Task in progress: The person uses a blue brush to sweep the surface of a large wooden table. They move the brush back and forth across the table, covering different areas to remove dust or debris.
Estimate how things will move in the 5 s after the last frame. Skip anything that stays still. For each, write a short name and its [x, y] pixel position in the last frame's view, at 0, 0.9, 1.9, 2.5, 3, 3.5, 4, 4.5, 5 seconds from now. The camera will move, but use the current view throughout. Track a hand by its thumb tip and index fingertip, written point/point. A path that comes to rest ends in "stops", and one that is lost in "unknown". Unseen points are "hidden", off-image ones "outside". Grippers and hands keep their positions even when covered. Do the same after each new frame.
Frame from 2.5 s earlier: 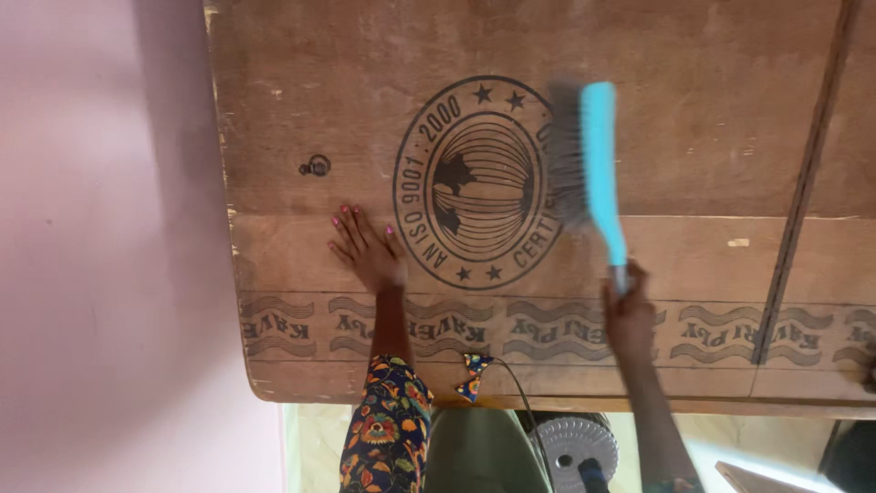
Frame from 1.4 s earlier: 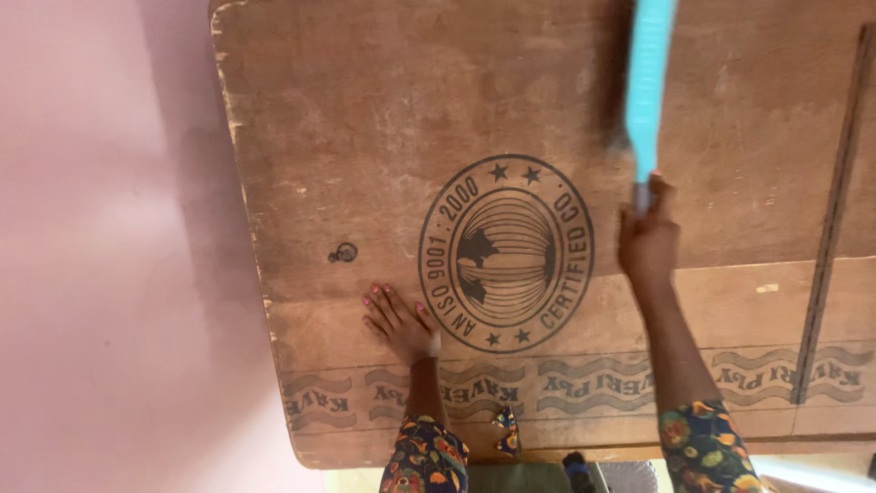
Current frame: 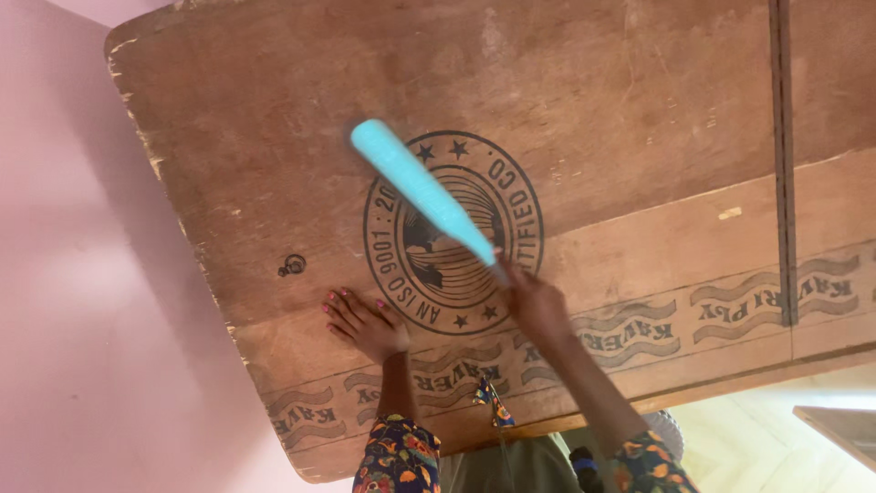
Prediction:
blue hand brush: [431, 199] [563, 257] [686, 310] [559, 375] [438, 351] [718, 256] [385, 262] [567, 159] [471, 145]
left hand: [376, 300]/[341, 288] [371, 297]/[337, 286] [388, 345]/[339, 289] [375, 367]/[332, 290] [377, 370]/[344, 291] [386, 372]/[341, 288] [379, 371]/[342, 296] [416, 337]/[342, 279] [415, 339]/[346, 279]
right hand: [504, 286]/[501, 248] [598, 357]/[618, 337] [643, 406]/[671, 399] [596, 474]/[604, 461] [488, 455]/[488, 425] [660, 340]/[692, 322] [466, 348]/[455, 314] [554, 265]/[572, 240] [514, 253]/[527, 218]

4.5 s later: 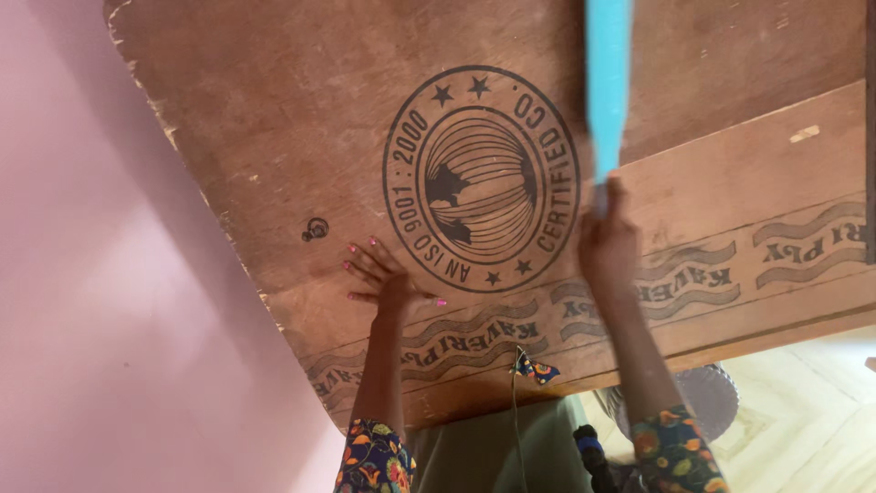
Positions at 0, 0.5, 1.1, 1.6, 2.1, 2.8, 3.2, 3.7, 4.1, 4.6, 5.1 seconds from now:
blue hand brush: [605, 82] [493, 76] [416, 16] outside [784, 37] [702, 77] [547, 148] [665, 101] [448, 157] [754, 92] [455, 235]
right hand: [594, 207]/[613, 177] [548, 195]/[561, 155] [472, 135]/[474, 95] [495, 23]/outside [713, 183]/[752, 157] [669, 200]/[699, 171] [560, 277]/[578, 249] [644, 232]/[671, 207] [511, 266]/[515, 232] [679, 228]/[718, 197] [536, 328]/[540, 294]

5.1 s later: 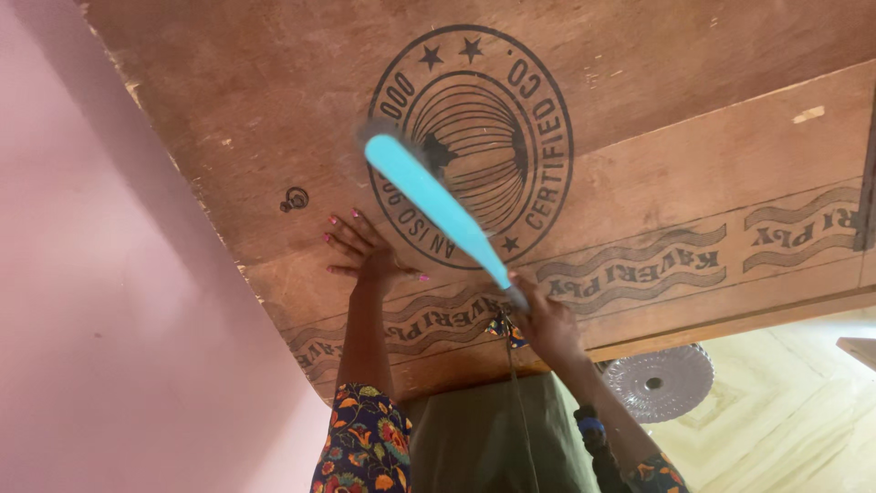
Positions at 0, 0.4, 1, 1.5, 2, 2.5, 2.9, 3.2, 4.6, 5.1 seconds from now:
blue hand brush: [441, 208] [704, 159] [652, 217] [404, 275] [531, 231] [374, 275] [408, 207] [292, 286] [361, 236] [614, 240]
left hand: [431, 272]/[350, 213] [429, 268]/[348, 209] [429, 269]/[348, 209] [415, 265]/[352, 218] [360, 305]/[335, 282] [326, 314]/[289, 306] [329, 311]/[294, 303] [334, 316]/[297, 308] [388, 347]/[358, 343] [390, 343]/[353, 337]
right hand: [519, 305]/[525, 271] [642, 291]/[670, 269] [633, 331]/[657, 311] [477, 367]/[477, 339] [530, 346]/[551, 317] [458, 350]/[455, 321] [463, 315]/[467, 283] [391, 352]/[378, 324] [423, 337]/[431, 305] [590, 358]/[623, 341]

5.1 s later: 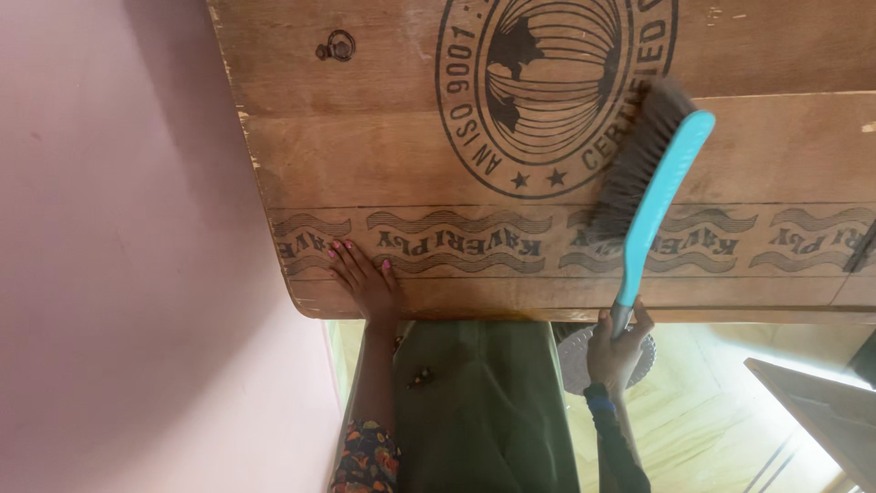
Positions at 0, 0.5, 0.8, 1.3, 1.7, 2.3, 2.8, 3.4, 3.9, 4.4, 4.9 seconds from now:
blue hand brush: [654, 203] [427, 226] [704, 146] [414, 154] [721, 48] outside [370, 20] outside outside outside outside
left hand: [384, 259]/[346, 242] [401, 261]/[344, 244] [426, 272]/[344, 241] [436, 269]/[343, 242] [433, 260]/[344, 237] [440, 195]/[396, 163] [432, 160]/[398, 125] [424, 127]/[396, 85] [424, 136]/[397, 93] stops
right hand: [595, 314]/[629, 305] [491, 316]/[508, 292] [621, 265]/[657, 253] [501, 258]/[502, 228] [645, 190]/[686, 168] [609, 144]/[642, 113] [467, 159]/[477, 108] [707, 73]/[755, 43] outside outside outside

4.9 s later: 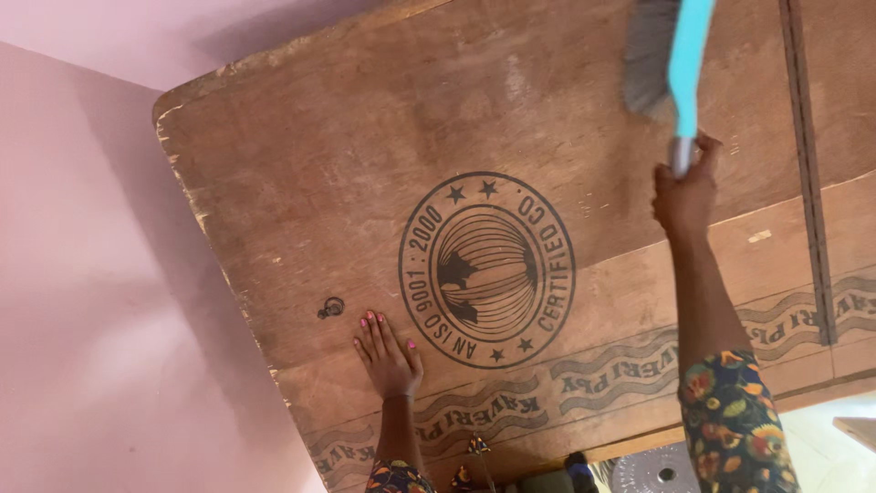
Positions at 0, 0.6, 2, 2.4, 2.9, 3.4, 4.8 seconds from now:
blue hand brush: [682, 55] [508, 232] [579, 359] [684, 352] [765, 416] [436, 472] [742, 375]
left hand: [408, 339]/[378, 315] [403, 338]/[374, 314] [405, 333]/[373, 312] [413, 351]/[382, 328] [419, 426]/[393, 399] [413, 422]/[389, 392] [406, 425]/[380, 394]
right hand: [655, 169]/[691, 140] [563, 323]/[575, 294] [632, 457]/[642, 428] [665, 455]/[691, 439] outside outside [671, 463]/[685, 455]

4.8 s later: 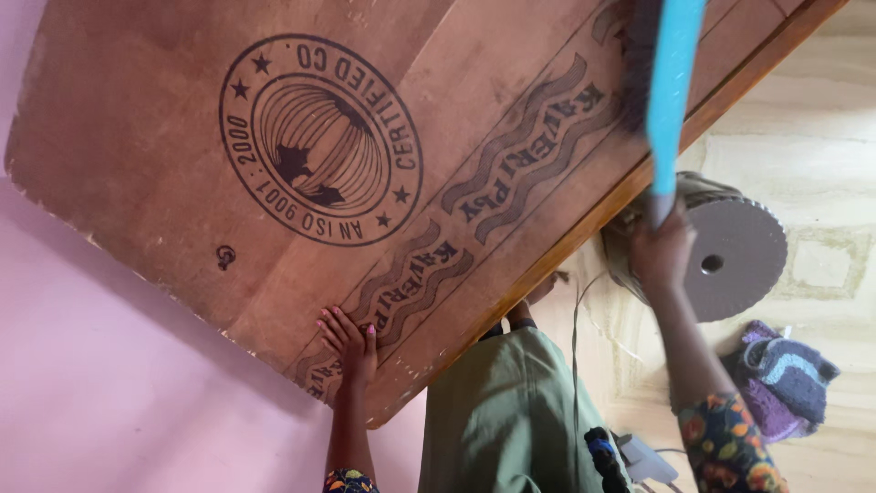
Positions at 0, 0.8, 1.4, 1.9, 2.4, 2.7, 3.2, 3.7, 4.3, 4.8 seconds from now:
blue hand brush: [668, 82] outside outside [635, 56] outside outside outside outside outside outside
left hand: [371, 324]/[333, 307] [388, 275]/[340, 283] [550, 73]/[499, 65] [556, 77]/[498, 71] [557, 78]/[503, 68] [561, 77]/[506, 65] outside outside outside outside
right hand: [638, 229]/[651, 213] [721, 130]/[726, 115] [862, 84]/[870, 58] [736, 164]/[735, 143] outside outside outside outside outside outside

